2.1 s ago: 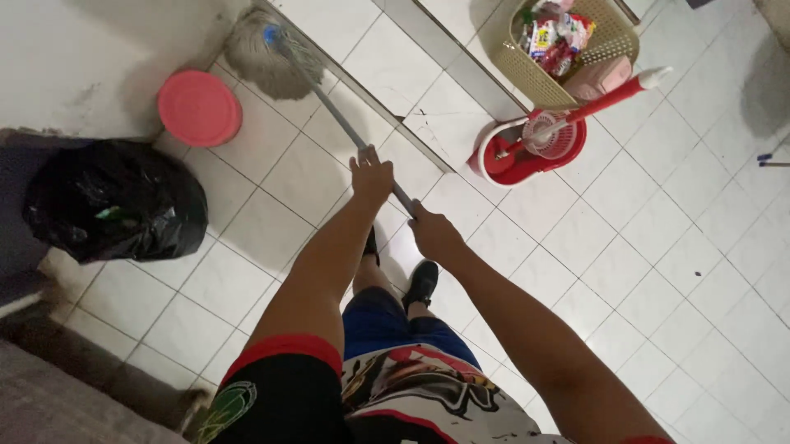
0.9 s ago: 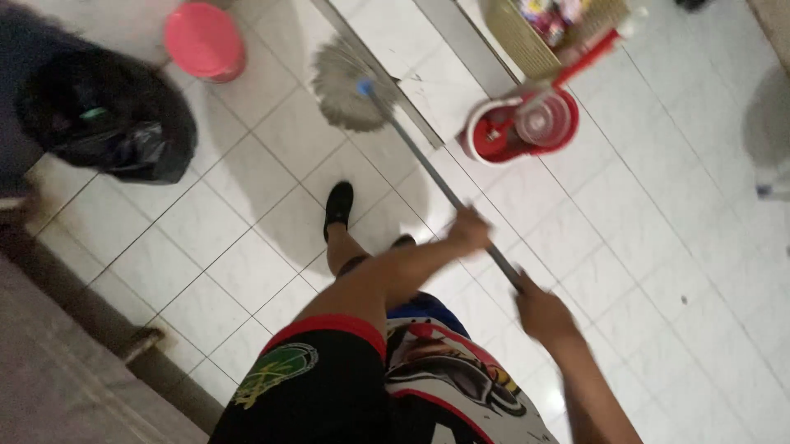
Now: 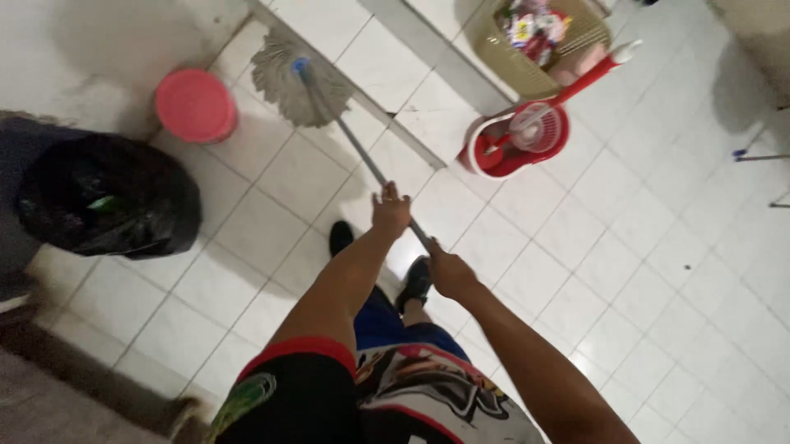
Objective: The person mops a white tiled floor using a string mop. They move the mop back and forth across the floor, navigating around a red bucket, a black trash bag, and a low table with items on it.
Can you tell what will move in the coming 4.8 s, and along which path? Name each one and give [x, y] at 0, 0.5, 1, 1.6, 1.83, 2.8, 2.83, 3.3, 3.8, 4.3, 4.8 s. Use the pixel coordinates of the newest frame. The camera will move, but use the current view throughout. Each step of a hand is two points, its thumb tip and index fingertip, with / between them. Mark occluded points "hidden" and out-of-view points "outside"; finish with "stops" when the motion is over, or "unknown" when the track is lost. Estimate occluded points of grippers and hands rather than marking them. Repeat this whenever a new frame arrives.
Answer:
string mop with grey handle: [338, 120] [358, 136] [320, 89] [340, 192] [291, 209] [291, 301] [290, 302] [390, 280] [272, 347] [269, 249] [305, 138]
left hand: [409, 217]/[406, 198] [447, 252]/[444, 247] [401, 211]/[400, 197] [441, 241]/[437, 239] [385, 239]/[382, 231] [392, 295]/[388, 280] [394, 294]/[391, 276] [479, 303]/[477, 299] [358, 347]/[350, 344] [366, 271]/[363, 257] [347, 160]/[343, 156]
right hand: [432, 264]/[431, 242] [461, 294]/[468, 274] [416, 247]/[416, 230] [495, 282]/[489, 262] [434, 278]/[425, 265] [451, 350]/[438, 335] [453, 350]/[441, 336] [530, 394]/[528, 366] outside/[382, 422] [385, 306]/[389, 302] [353, 138]/[361, 141]

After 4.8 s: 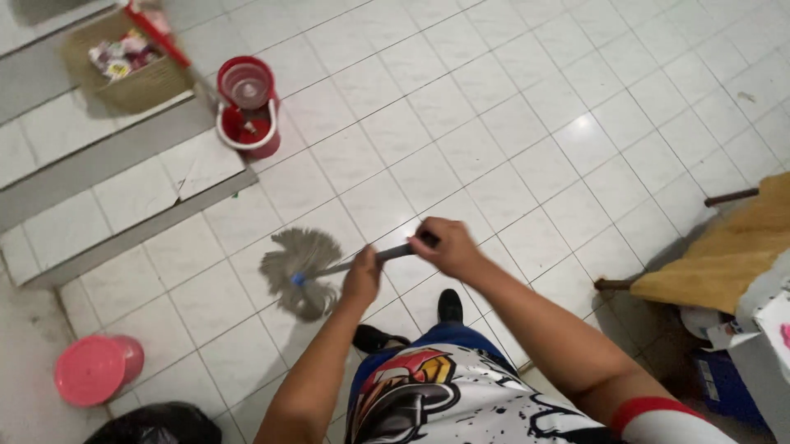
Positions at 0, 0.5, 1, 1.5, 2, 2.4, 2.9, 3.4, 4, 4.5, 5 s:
string mop with grey handle: [333, 269] [321, 190] [384, 157] [299, 176] [302, 172] [196, 216] [282, 313] outside outside outside outside
left hand: [387, 259]/[378, 256] [386, 217]/[379, 201] [419, 203]/[419, 194] [365, 204]/[364, 193] [376, 190]/[377, 182] [282, 225]/[286, 205] [377, 304]/[372, 289] outside outside outside outside
right hand: [408, 240]/[418, 237] [422, 181]/[419, 186] [450, 187]/[440, 190] [402, 183]/[398, 183] [423, 172]/[414, 176] [321, 191]/[318, 199] [422, 310]/[413, 322] outside outside outside outside

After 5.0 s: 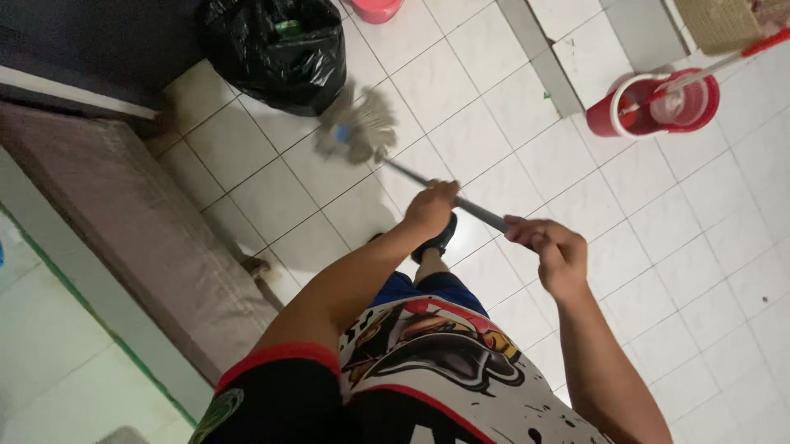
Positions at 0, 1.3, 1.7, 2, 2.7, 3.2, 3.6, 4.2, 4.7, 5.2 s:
string mop with grey handle: [389, 162] [429, 97] [467, 8] [386, 41] [400, 16] outside outside outside [489, 14] outside
left hand: [454, 199]/[456, 191] [508, 124]/[513, 104] [546, 55]/[542, 52] [477, 64]/[471, 64] [488, 54]/[481, 46] [558, 8]/outside outside outside [575, 9]/[567, 9] outside
right hand: [531, 238]/[515, 240] [632, 105]/[609, 111] [670, 39]/[642, 33] outside outside outside outside outside outside outside

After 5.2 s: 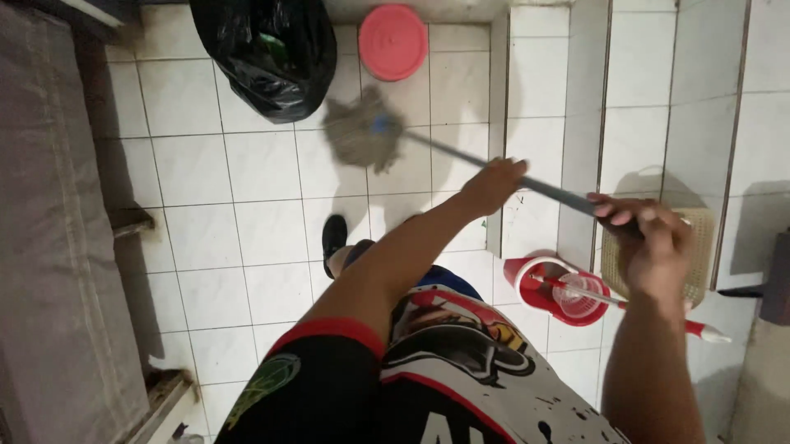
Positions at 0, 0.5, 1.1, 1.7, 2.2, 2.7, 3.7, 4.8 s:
string mop with grey handle: [428, 142] [304, 169] [288, 182] [197, 236] [337, 245] [287, 286] [183, 369] [257, 407]
left hand: [526, 183]/[522, 174] [401, 196]/[400, 182] [404, 225]/[408, 207] [305, 244]/[308, 218] [435, 256]/[433, 241] [387, 281]/[387, 264] [295, 352]/[295, 330] [362, 391]/[360, 384]
right hand: [645, 213]/[638, 222] [457, 217]/[445, 225] [458, 266]/[446, 272] [333, 272]/[327, 266] [500, 327]/[499, 330] [446, 346]/[442, 342] [305, 426]/[302, 427] outside

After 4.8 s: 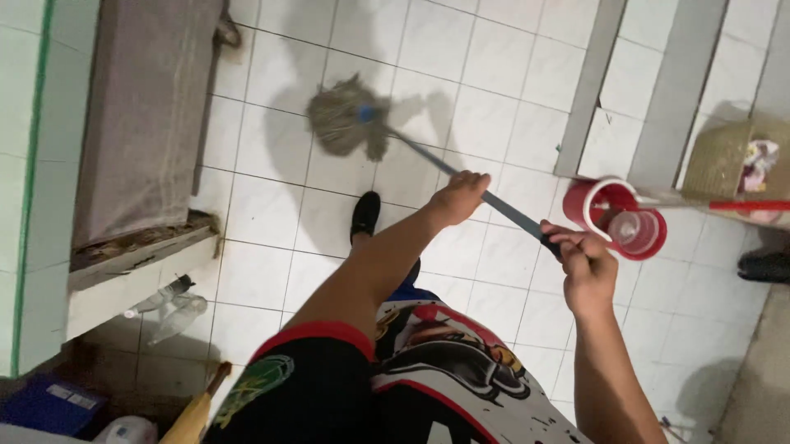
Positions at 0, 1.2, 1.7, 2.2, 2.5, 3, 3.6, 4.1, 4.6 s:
string mop with grey handle: [407, 142] [266, 95] [313, 11] [258, 61] outside [269, 82] [331, 5] [340, 1] [304, 52]
left hand: [479, 198]/[486, 182] [367, 130]/[369, 121] [410, 77]/[410, 70] [370, 75]/[366, 66] [461, 7]/[457, 12] [376, 79]/[368, 77] outside outside [402, 43]/[397, 37]
right hand: [558, 242]/[545, 238] [431, 108]/[417, 108] [456, 44]/[455, 62] outside/[439, 7] outside [433, 5]/[450, 16] outside outside outside

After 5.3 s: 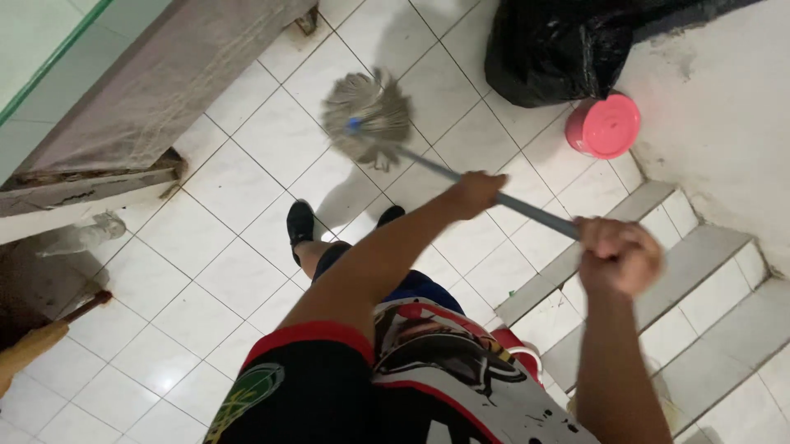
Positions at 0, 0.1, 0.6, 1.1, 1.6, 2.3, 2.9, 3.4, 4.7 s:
string mop with grey handle: [404, 152] [356, 152] [436, 121] [327, 150] [402, 110] [423, 84] [354, 115] [363, 55] [323, 45]
left hand: [497, 201]/[496, 192] [454, 195]/[456, 184] [520, 189]/[518, 183] [437, 174]/[434, 169] [507, 150]/[494, 145] [513, 132]/[522, 122] [457, 134]/[455, 126] [464, 91]/[460, 87] [434, 47]/[428, 37]
right hand: [622, 240]/[609, 253] [551, 224]/[545, 231] [622, 249]/[613, 266] [540, 182]/[540, 192] [619, 173]/[618, 183] [626, 174]/[626, 179] [583, 113]/[585, 143] [582, 38]/[586, 45] outside

